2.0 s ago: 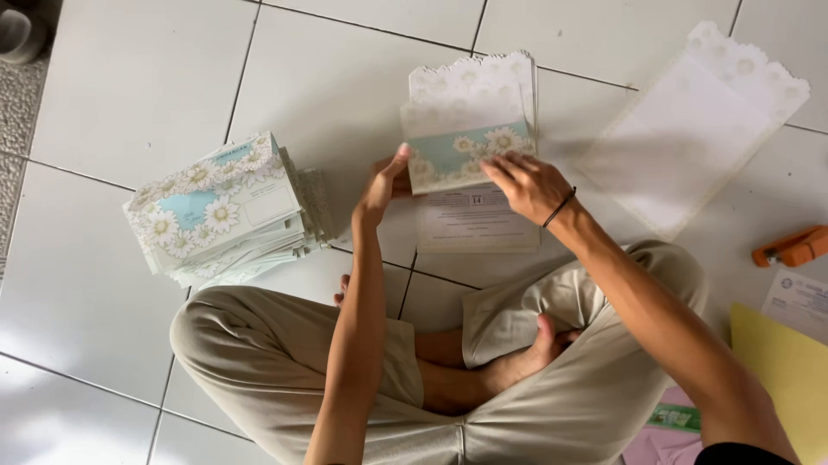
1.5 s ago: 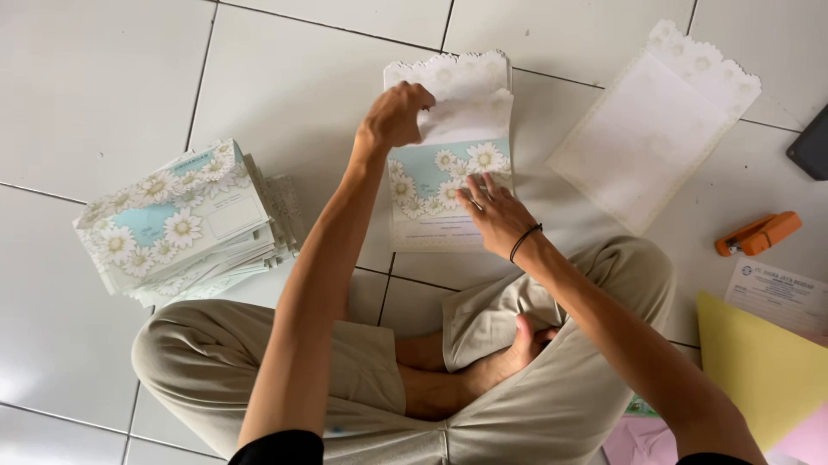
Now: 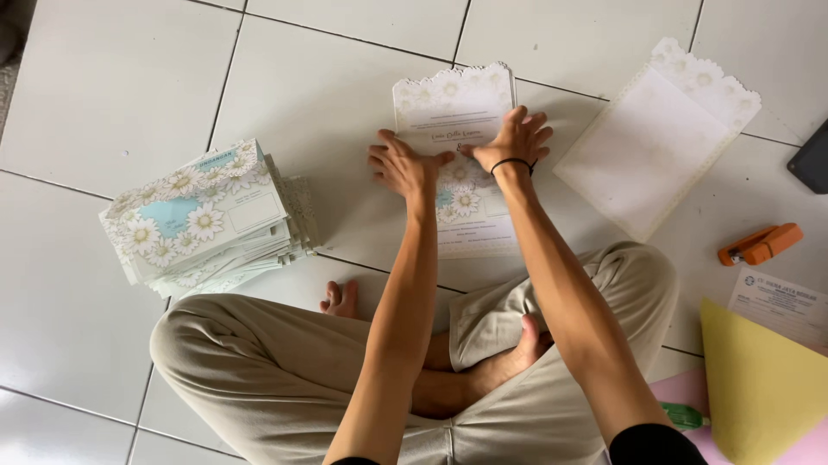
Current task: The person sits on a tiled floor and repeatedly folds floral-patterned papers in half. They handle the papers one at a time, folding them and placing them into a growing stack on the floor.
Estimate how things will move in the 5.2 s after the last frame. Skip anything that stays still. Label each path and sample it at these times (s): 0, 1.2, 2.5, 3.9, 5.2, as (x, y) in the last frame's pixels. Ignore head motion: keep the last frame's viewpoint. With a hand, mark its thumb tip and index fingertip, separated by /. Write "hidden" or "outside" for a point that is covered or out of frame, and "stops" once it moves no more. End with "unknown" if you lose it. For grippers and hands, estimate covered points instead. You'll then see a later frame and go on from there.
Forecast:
daisy-patterned invitation card: (458, 185) (468, 182) (191, 204) stops
daisy-patterned invitation card: (454, 123) (454, 123) (454, 123) (460, 159) (465, 135)
left hand: (453, 163)/(394, 145) (417, 161)/(373, 149) (386, 193)/(374, 195) (426, 205)/(407, 199) (439, 169)/(408, 158)
right hand: (460, 157)/(511, 131) (518, 148)/(514, 140) (209, 169)/(198, 149) (488, 259)/(476, 225) (500, 175)/(519, 166)

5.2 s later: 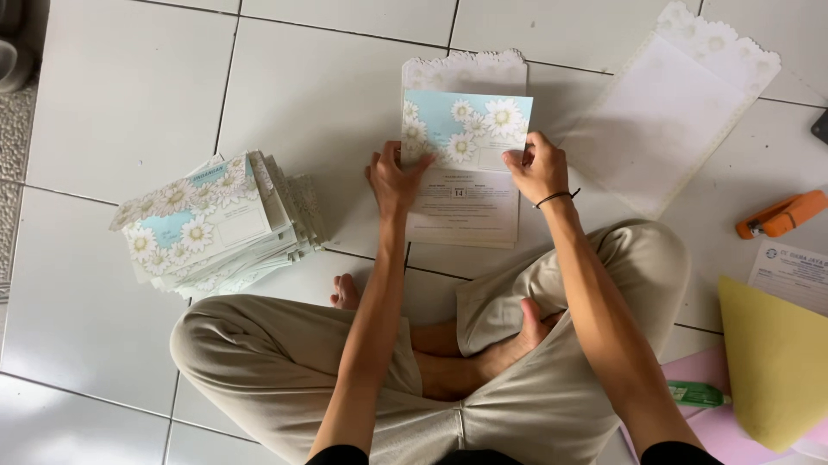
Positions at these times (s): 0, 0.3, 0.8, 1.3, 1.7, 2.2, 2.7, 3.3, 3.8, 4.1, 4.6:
daisy-patterned invitation card: (464, 123) (466, 123) (466, 121) (464, 122) (467, 122) (465, 120) (458, 146) (459, 157) (461, 169) (460, 172) (460, 178)
left hand: (438, 159)/(407, 151) (465, 177)/(404, 147) (465, 172)/(402, 141) (432, 175)/(368, 138) (412, 173)/(363, 147) (415, 175)/(376, 158) (416, 144)/(395, 137) (434, 157)/(442, 120) (427, 190)/(451, 146) (439, 188)/(461, 144) (449, 218)/(452, 146)
right hand: (502, 161)/(522, 151) (503, 163)/(528, 144) (465, 179)/(532, 135) (480, 182)/(530, 134) (520, 183)/(533, 134) (488, 188)/(474, 153) (485, 197)/(472, 190) (494, 222)/(462, 198) (482, 227)/(458, 195) (460, 181)/(461, 184) (468, 153)/(478, 145)

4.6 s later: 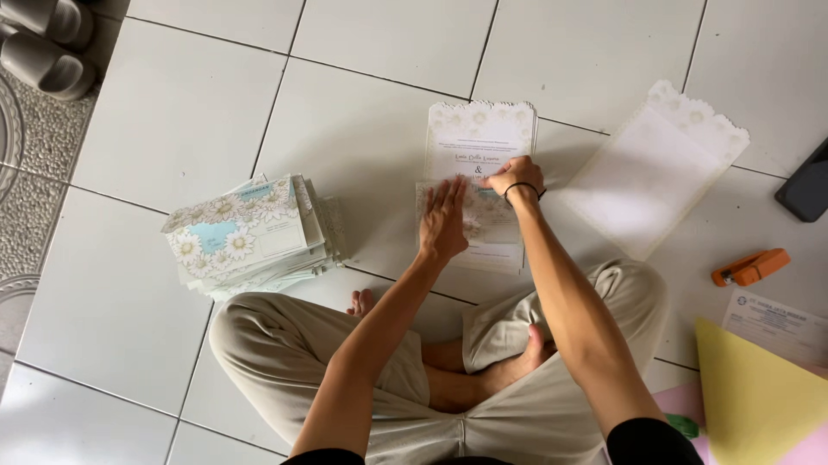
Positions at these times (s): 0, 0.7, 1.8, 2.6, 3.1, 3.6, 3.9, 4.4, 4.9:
daisy-patterned invitation card: (471, 212) (474, 213) (322, 163) (237, 220) stops
daisy-patterned invitation card: (479, 158) (479, 158) (479, 158) (479, 158) (479, 158) (479, 158) (493, 199) (480, 200) (476, 188)
left hand: (460, 246)/(467, 184) (433, 238)/(425, 184) (459, 290)/(421, 231) (391, 284)/(414, 225) (471, 267)/(427, 225) (467, 272)/(466, 230) (474, 269)/(481, 228) (465, 257)/(467, 239) (477, 258)/(475, 246)
right hand: (481, 191)/(490, 185) (520, 187)/(524, 188) (358, 152)/(367, 120) (284, 176)/(311, 140) (488, 275)/(483, 234) (485, 281)/(479, 242) (485, 276)/(480, 239) (480, 277)/(470, 241) (493, 267)/(483, 233)

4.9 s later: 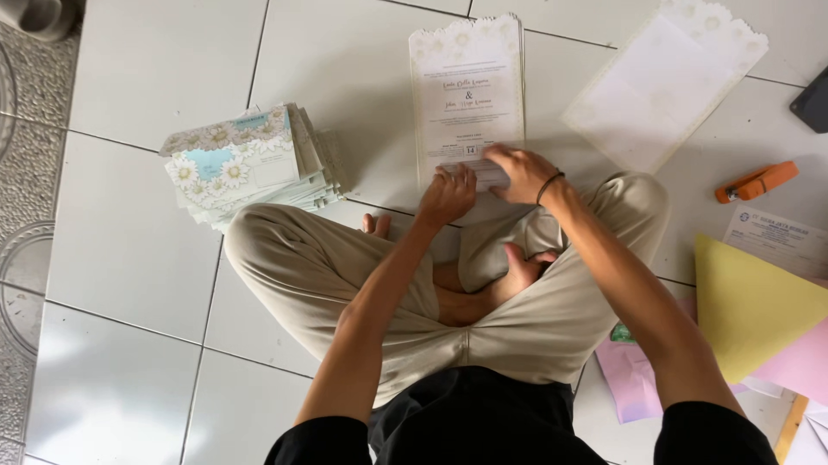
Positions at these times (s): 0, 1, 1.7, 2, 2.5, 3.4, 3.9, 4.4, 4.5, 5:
daisy-patterned invitation card: (468, 106) (467, 96) (471, 101) (469, 84) (469, 81) (467, 82) (469, 78) (467, 72) (465, 75) (468, 123)
left hand: (473, 187)/(471, 175) (454, 178)/(456, 171) (447, 126)/(431, 133) (465, 132)/(417, 106) (474, 128)/(409, 102) (432, 132)/(378, 98) (431, 133)/(384, 99) (437, 118)/(399, 113) (433, 101)/(416, 110) (450, 114)/(455, 84)
right hand: (489, 196)/(479, 162) (508, 177)/(496, 166) (494, 146)/(526, 133) (497, 121)/(521, 110) (479, 123)/(528, 101) (504, 131)/(526, 108) (519, 130)/(533, 102) (494, 115)/(475, 100) (488, 121)/(472, 108) (497, 188)/(471, 163)

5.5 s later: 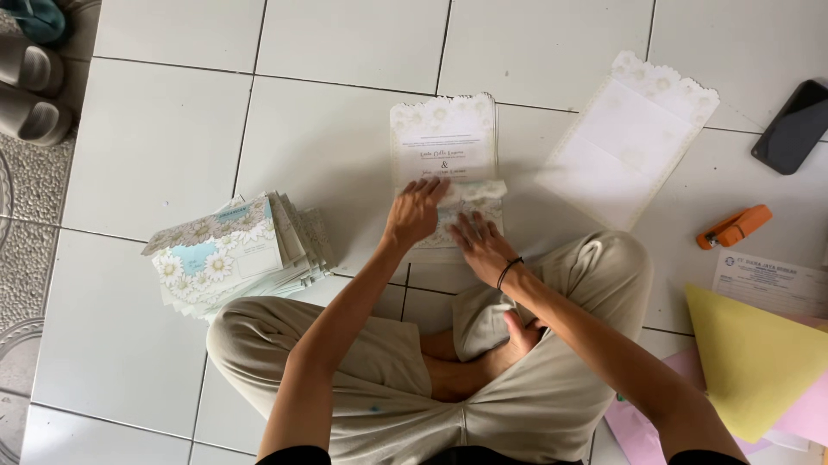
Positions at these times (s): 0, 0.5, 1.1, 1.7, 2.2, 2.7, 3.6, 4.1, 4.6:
daisy-patterned invitation card: (453, 214) (446, 219) (449, 217) (450, 219) (447, 215) (436, 212) (204, 246) (212, 252) (212, 252)
daisy-patterned invitation card: (444, 152) (444, 152) (444, 152) (444, 152) (444, 152) (444, 152) (444, 152) (444, 152) (444, 169)
left hand: (434, 208)/(454, 185) (447, 236)/(449, 189) (453, 195)/(416, 181) (419, 197)/(379, 176) (414, 196)/(378, 178) (409, 190)/(376, 179) (353, 208)/(354, 202) (382, 200)/(388, 209) (384, 196)/(380, 202)
right hand: (475, 257)/(448, 233) (459, 199)/(472, 193) (455, 186)/(478, 183) (472, 187)/(474, 183) (511, 185)/(503, 180) (482, 204)/(489, 172) (269, 199)/(267, 188) (436, 225)/(430, 212) (460, 256)/(451, 231)

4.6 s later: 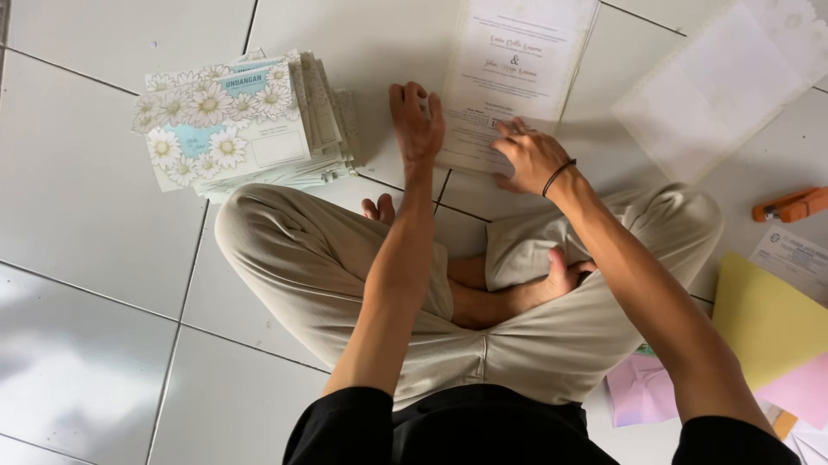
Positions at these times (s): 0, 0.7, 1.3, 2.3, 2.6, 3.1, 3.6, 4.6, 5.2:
daisy-patterned invitation card: (514, 75) (513, 82) (513, 61) (515, 57) (512, 59) (516, 53) (509, 41) (505, 126) (500, 121)
left hand: (434, 95)/(428, 102) (445, 151)/(470, 110) (483, 104)/(448, 87) (495, 117)/(434, 62) (456, 113)/(398, 63) (455, 115)/(405, 66) (468, 80)/(447, 90) (471, 126)/(506, 93) (484, 163)/(498, 99)
right hand: (500, 185)/(495, 154) (529, 142)/(526, 139) (529, 113)/(559, 107) (505, 126)/(578, 89) (533, 128)/(585, 82) (556, 132)/(576, 98) (533, 103)/(510, 84) (519, 187)/(499, 158) (508, 93)/(546, 83)

